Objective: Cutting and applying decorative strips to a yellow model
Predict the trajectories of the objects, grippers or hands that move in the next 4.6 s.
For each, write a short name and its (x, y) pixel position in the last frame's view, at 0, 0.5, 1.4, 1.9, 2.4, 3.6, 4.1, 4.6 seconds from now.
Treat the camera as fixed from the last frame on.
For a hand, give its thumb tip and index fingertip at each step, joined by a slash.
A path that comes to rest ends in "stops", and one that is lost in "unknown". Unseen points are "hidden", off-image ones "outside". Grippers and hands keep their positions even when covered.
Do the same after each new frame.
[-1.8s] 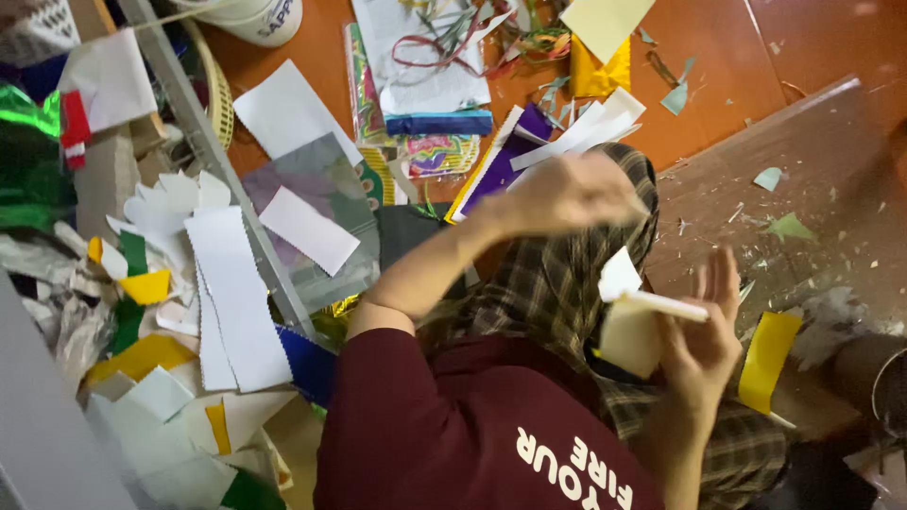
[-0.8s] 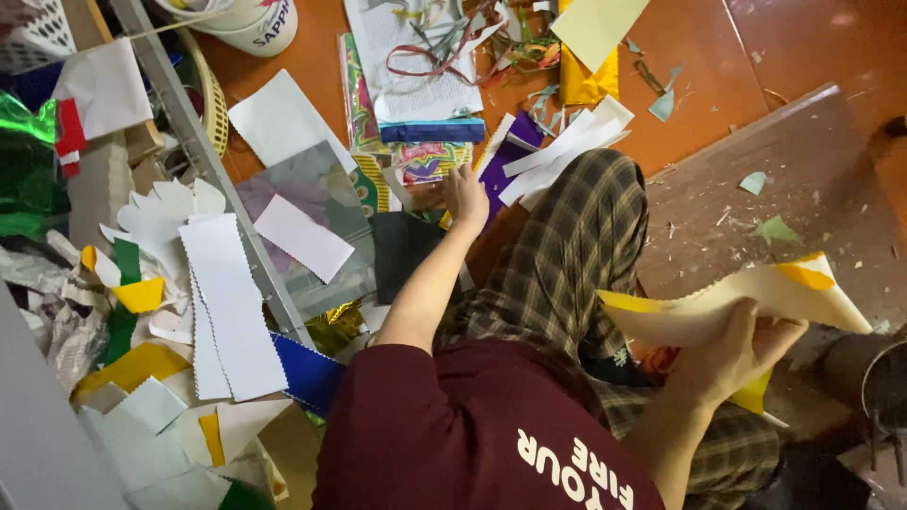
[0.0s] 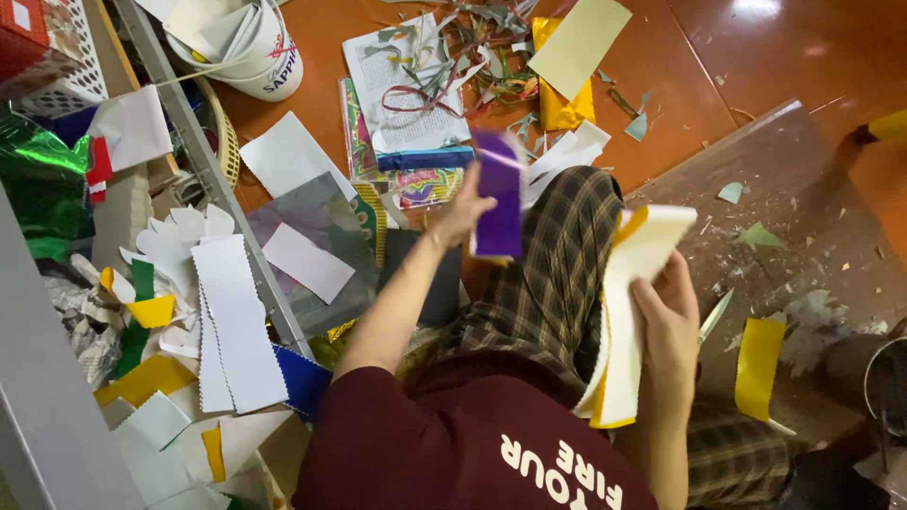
stack of white and yellow zigzag-edged paper: (631, 312) (592, 247) (341, 180) (334, 209) stops
stack of purple zigzag-edged paper: (496, 195) (571, 210) hidden hidden hidden hidden hidden hidden
narrow white paper strips: (567, 153) (567, 153) (567, 153) (567, 153) (578, 142) (645, 220) (595, 255) (623, 264)
left hand: (510, 205)/(501, 149) (586, 243)/(595, 222) (342, 187)/(329, 160) (444, 157)/(437, 150) (588, 172)/(568, 131) (602, 222)/(606, 230) (580, 193)/(585, 191) (581, 179)/(580, 178)
right hand: (630, 283)/(652, 244) (617, 238)/(649, 208) (594, 246)/(606, 219) (579, 257)/(581, 242) (579, 260)/(581, 242) (617, 243)/(618, 245) (632, 293)/(637, 288) (615, 296)/(617, 289)

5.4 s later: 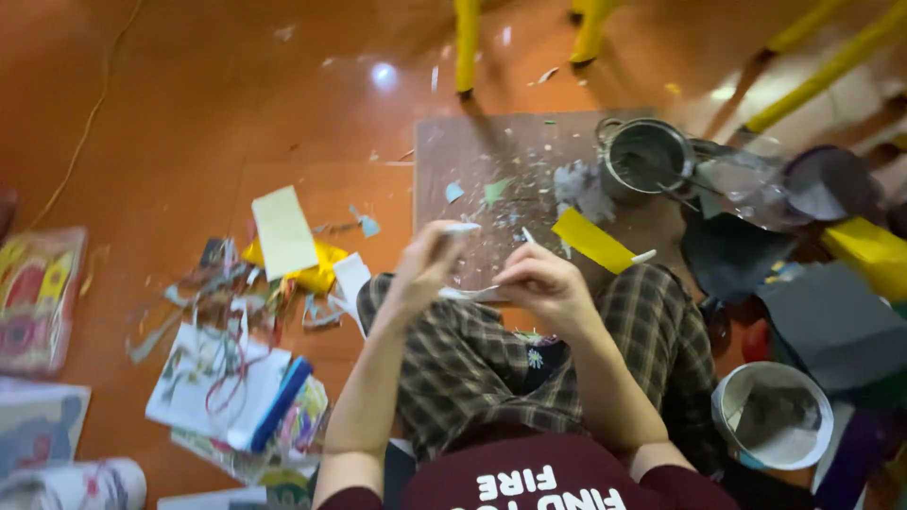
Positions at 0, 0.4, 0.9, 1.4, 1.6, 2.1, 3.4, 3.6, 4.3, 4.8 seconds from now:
narrow white paper strips: (468, 292) (524, 287) (541, 283) (522, 313) (518, 326) (495, 299) (319, 428) (316, 437) (412, 344) (394, 286)
red-handled scissors: (533, 244) (533, 244) (533, 244) (533, 244) (533, 244) (533, 244) (405, 366) (403, 376) (440, 292) (497, 247)
left hand: (465, 245)/(468, 228) (506, 273)/(523, 268) (510, 278)/(529, 257) (510, 301)/(526, 307) (512, 315)/(531, 315) (488, 281)/(506, 280) (351, 362)/(358, 374) (339, 375)/(350, 383) (436, 338)/(436, 334) (410, 315)/(418, 311)
right hand: (496, 295)/(497, 285) (530, 276)/(530, 255) (532, 269)/(536, 262) (529, 316)/(518, 276) (532, 323)/(509, 293) (535, 249)/(523, 229) (417, 392)/(405, 364) (410, 398)/(397, 373) (438, 324)/(432, 284) (484, 251)/(491, 231)

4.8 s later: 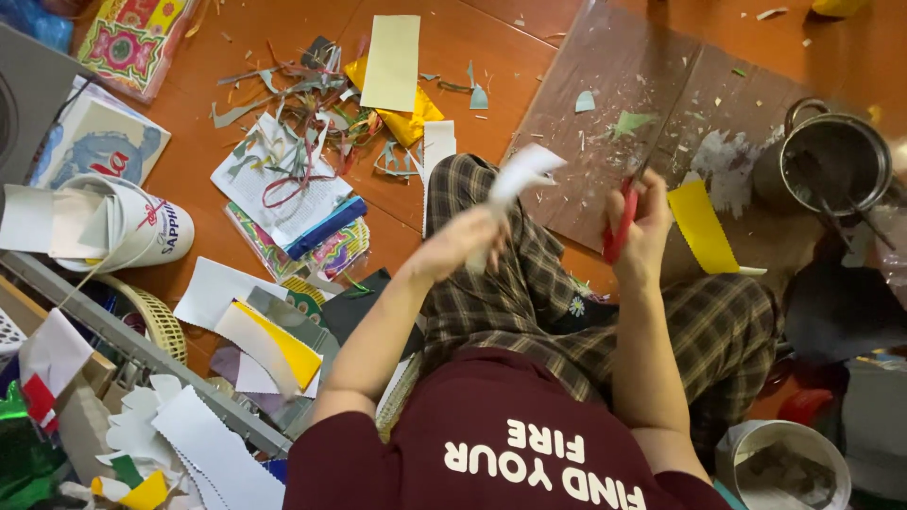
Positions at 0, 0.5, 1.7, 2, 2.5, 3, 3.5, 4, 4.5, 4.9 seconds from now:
narrow white paper strips: (513, 184) (467, 161) (479, 169) (478, 183) (505, 213) (522, 218) (547, 226) (556, 194) (555, 207) (515, 93)
red-handled scissors: (631, 195) (516, 283) (508, 277) (505, 284) (503, 275) (526, 271) (573, 265) (696, 303) (727, 295) (681, 309)
left hand: (499, 224)/(507, 224) (465, 145)/(483, 149) (466, 146)/(491, 155) (451, 133)/(476, 140) (479, 148)/(503, 154) (513, 172)/(508, 173) (546, 198)/(544, 192) (544, 224)/(549, 220) (547, 232)/(551, 245) (509, 92)/(521, 98)
right hand: (609, 194)/(628, 176) (515, 297)/(516, 271) (500, 277)/(508, 268) (507, 288)/(515, 273) (514, 280)/(516, 267) (521, 272)/(527, 262) (530, 255)/(540, 243) (544, 246)/(549, 246) (562, 245)/(563, 231) (534, 286)/(539, 240)

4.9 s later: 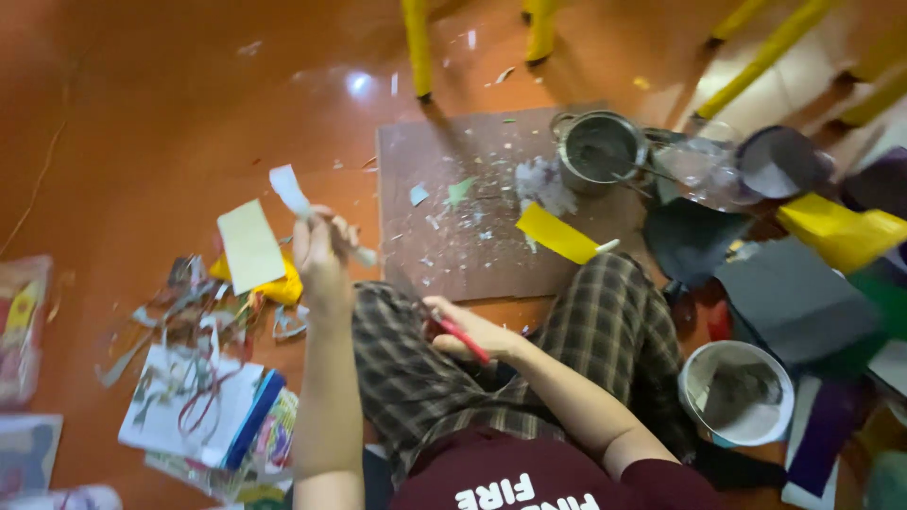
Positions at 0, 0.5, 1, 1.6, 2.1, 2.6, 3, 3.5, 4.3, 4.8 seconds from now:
narrow white paper strips: (317, 215) (352, 230) (340, 244) (345, 238) (351, 243) (357, 254) (378, 267) (412, 287) (436, 317) (435, 329)
red-handled scissors: (432, 315) (436, 311) (438, 312) (436, 312) (436, 313) (439, 315) (440, 310) (442, 305) (469, 318) (484, 279)
left hand: (313, 217)/(325, 216) (348, 217)/(371, 221) (329, 221)/(356, 223) (334, 227)/(363, 231) (337, 229)/(363, 232) (331, 221)/(356, 228) (332, 233)/(371, 234) (385, 242)/(380, 239) (405, 272)/(401, 268) (446, 319)/(452, 319)
right hand: (430, 347)/(415, 308) (428, 339)/(419, 314) (427, 326)/(430, 320) (422, 332)/(426, 317) (421, 325)/(431, 321) (422, 330)/(433, 323) (419, 324)/(433, 319) (420, 321)/(424, 305) (454, 339)/(456, 323) (482, 314)/(472, 289)

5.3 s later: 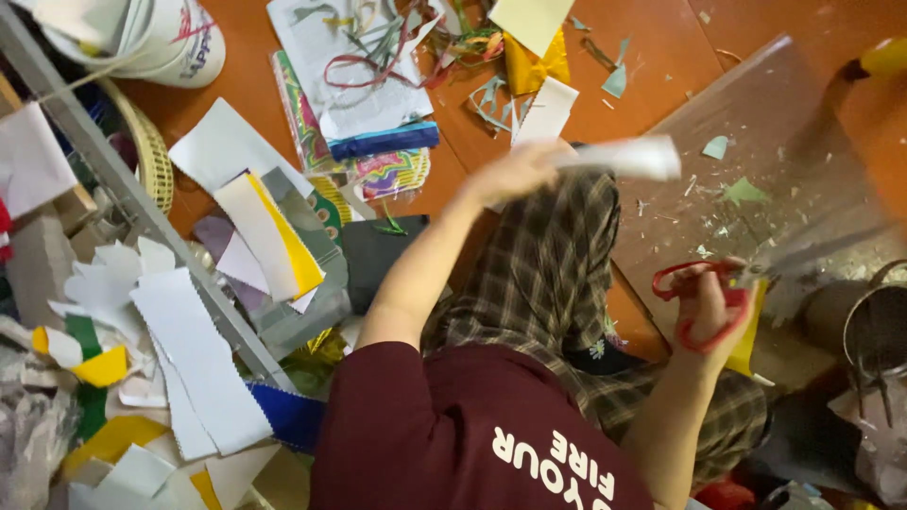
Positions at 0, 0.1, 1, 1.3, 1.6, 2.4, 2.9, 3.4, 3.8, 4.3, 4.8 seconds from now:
narrow white paper strips: (609, 157) (560, 112) (516, 126) stops
red-handled scissors: (744, 276) (698, 300) (644, 264) (644, 264) (644, 264) (644, 264) (654, 247) (642, 253) (642, 251) (661, 257) (637, 262)
glossy yellow paper strip: (747, 329) (747, 329) (747, 329) (763, 309) (840, 321) (683, 231) (768, 184) (759, 184) (762, 194) (757, 208) (788, 188)
left hand: (563, 171)/(580, 161) (521, 143)/(530, 126) (614, 182)/(612, 175) (610, 180)/(601, 175) (599, 178)/(597, 175) (628, 222)/(641, 211) (700, 160)/(721, 118) (698, 168)/(718, 131) (703, 176)/(723, 134) (688, 208)/(713, 169) (712, 163)/(735, 123)
right hand: (706, 272)/(725, 260) (692, 275)/(707, 269) (727, 299)/(734, 297) (759, 350)/(768, 351) (810, 336)/(852, 345) (652, 264)/(668, 250) (626, 257)/(636, 246) (620, 260)/(633, 234) (620, 255)/(627, 245) (644, 250)/(643, 248) (616, 259)/(630, 261)

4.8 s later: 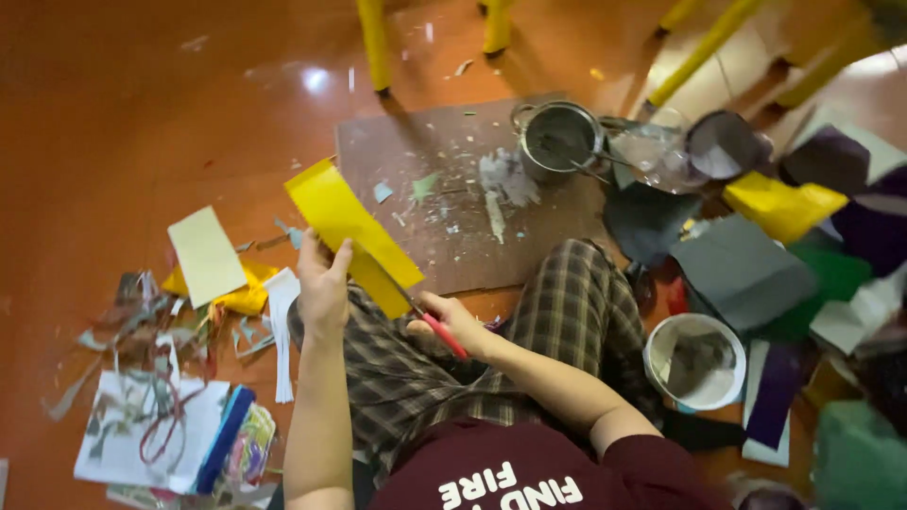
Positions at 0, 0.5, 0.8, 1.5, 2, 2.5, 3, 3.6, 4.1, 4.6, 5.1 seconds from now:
red-handled scissors: (421, 313) (422, 300) (429, 300) (427, 305) (432, 296) (428, 304) (432, 300) (417, 297) (430, 244) (459, 243) (482, 232)
glossy yellow paper strip: (353, 237) (374, 243) (388, 243) (387, 259) (408, 273) (397, 277) (410, 270) (386, 270) (412, 271) (438, 296) (441, 300)
left hand: (353, 243)/(332, 218) (383, 254)/(367, 228) (397, 261)/(377, 229) (368, 234)/(349, 214) (395, 251)/(382, 228) (369, 246)/(369, 216) (380, 251)/(395, 238) (384, 260)/(372, 239) (429, 287)/(407, 259) (443, 315)/(446, 292) (437, 329)/(446, 312)
right hand: (407, 330)/(418, 318) (413, 329)/(415, 316) (414, 312)/(413, 295) (409, 321)/(412, 313) (418, 305)/(414, 295) (418, 316)/(418, 313) (420, 311)/(422, 308) (417, 309)/(422, 320) (412, 288)/(419, 240) (443, 275)/(447, 234) (453, 252)/(467, 217)

